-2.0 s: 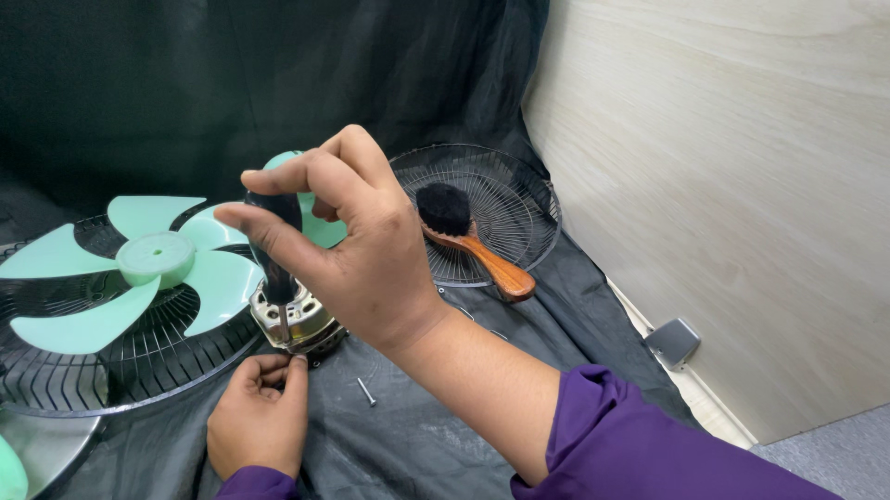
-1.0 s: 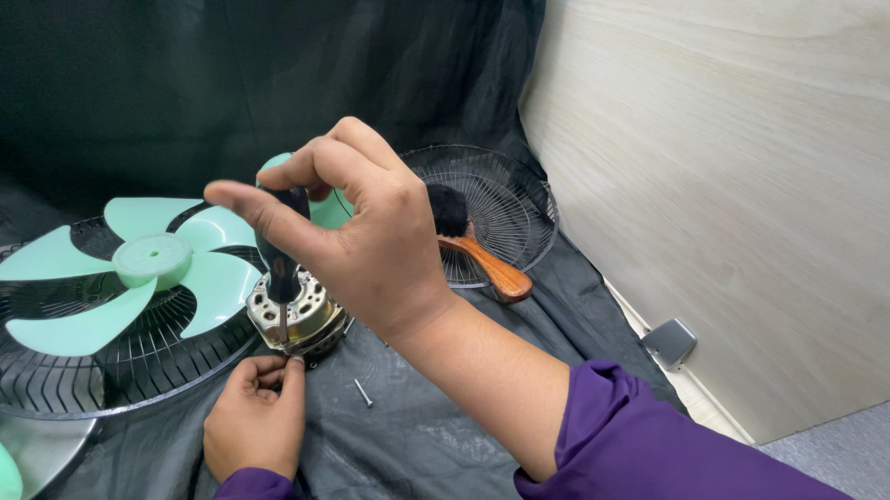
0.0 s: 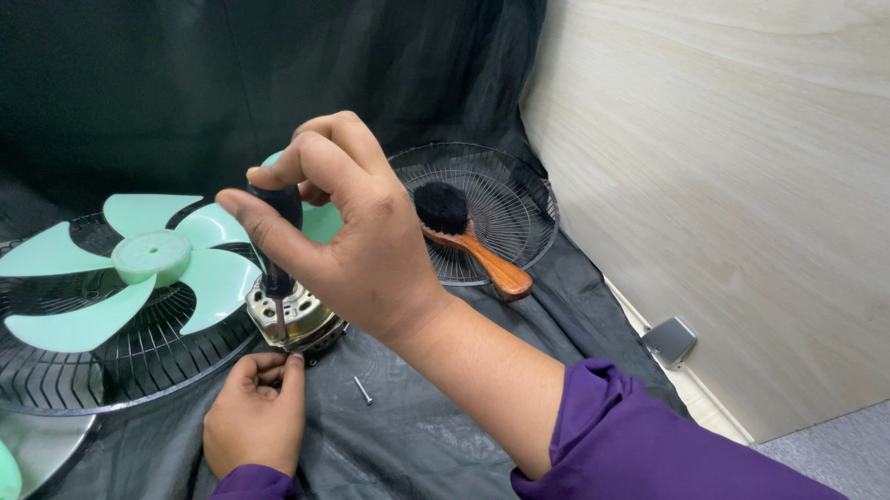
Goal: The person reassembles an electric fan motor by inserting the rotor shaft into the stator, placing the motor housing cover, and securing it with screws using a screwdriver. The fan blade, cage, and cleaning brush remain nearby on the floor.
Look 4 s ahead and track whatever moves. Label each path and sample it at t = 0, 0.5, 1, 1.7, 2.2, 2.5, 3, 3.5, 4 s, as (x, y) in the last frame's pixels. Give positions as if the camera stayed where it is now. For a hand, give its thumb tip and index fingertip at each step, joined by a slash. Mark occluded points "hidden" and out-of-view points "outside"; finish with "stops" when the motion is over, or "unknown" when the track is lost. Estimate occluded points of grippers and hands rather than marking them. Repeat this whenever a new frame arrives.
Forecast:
black-handled screwdriver: (277, 261) (269, 258) (262, 257) (243, 267) (239, 265) (251, 269) (253, 266) (245, 263) (233, 268)
right hand: (238, 212)/(268, 192) (246, 196)/(250, 183) (226, 221)/(235, 188) (216, 219)/(208, 192) (197, 211)/(198, 200) (205, 242)/(221, 208) (202, 240)/(216, 197) (193, 217)/(207, 189) (182, 228)/(196, 193)

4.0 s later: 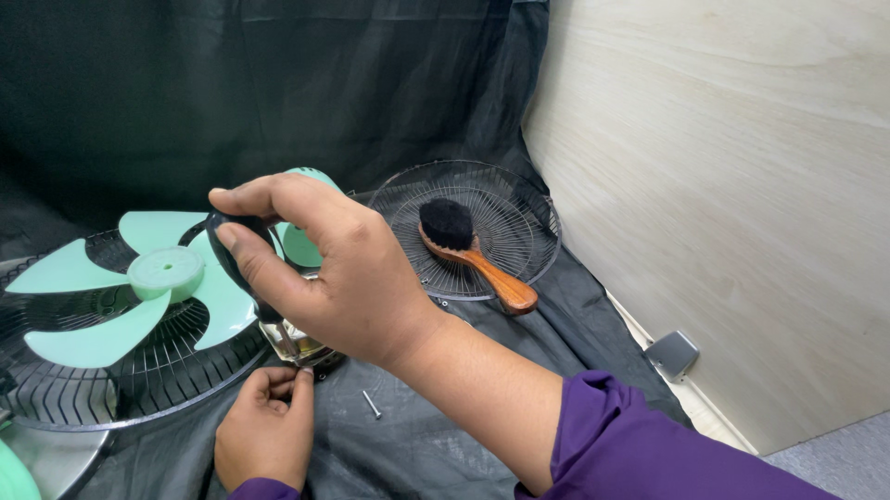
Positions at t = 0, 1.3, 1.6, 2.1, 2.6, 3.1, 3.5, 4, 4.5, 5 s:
black-handled screwdriver: (260, 285) (268, 282) (273, 278) (293, 267) (286, 272) (271, 267) (255, 274) (235, 271) (235, 284) (222, 278)
left hand: (306, 375)/(297, 383) (308, 374)/(297, 382) (309, 374)/(298, 383) (308, 373)/(297, 381) (304, 373)/(294, 382) (301, 373)/(291, 385) (304, 373)/(292, 386) (319, 373)/(283, 377) (320, 334)/(249, 270) (322, 347)/(280, 314)
right hand: (216, 247)/(227, 214) (233, 238)/(235, 215) (220, 236)/(226, 213) (258, 233)/(265, 195) (244, 222)/(252, 199) (255, 219)/(236, 179) (206, 230)/(202, 194) (186, 228)/(187, 191) (213, 245)/(203, 198) (208, 257)/(168, 194)

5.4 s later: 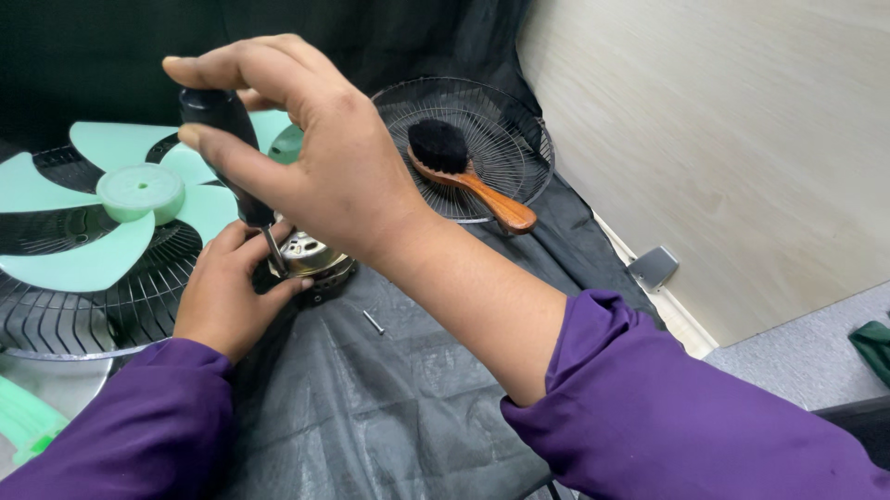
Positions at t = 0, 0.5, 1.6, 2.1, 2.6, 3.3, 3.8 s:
black-handled screwdriver: (242, 181) (241, 175) (226, 177) (204, 180) (222, 174) (216, 182) (261, 163)
left hand: (308, 287)/(292, 226) (306, 289)/(282, 251) (321, 275)/(278, 208) (324, 271)/(289, 206) (325, 274)/(287, 203) (327, 272)/(286, 205) (328, 280)/(302, 227)
right hand: (195, 140)/(183, 67) (187, 143)/(175, 66) (181, 133)/(160, 62) (129, 147)/(122, 85) (179, 115)/(153, 70) (144, 140)/(137, 89) (230, 91)/(226, 68)

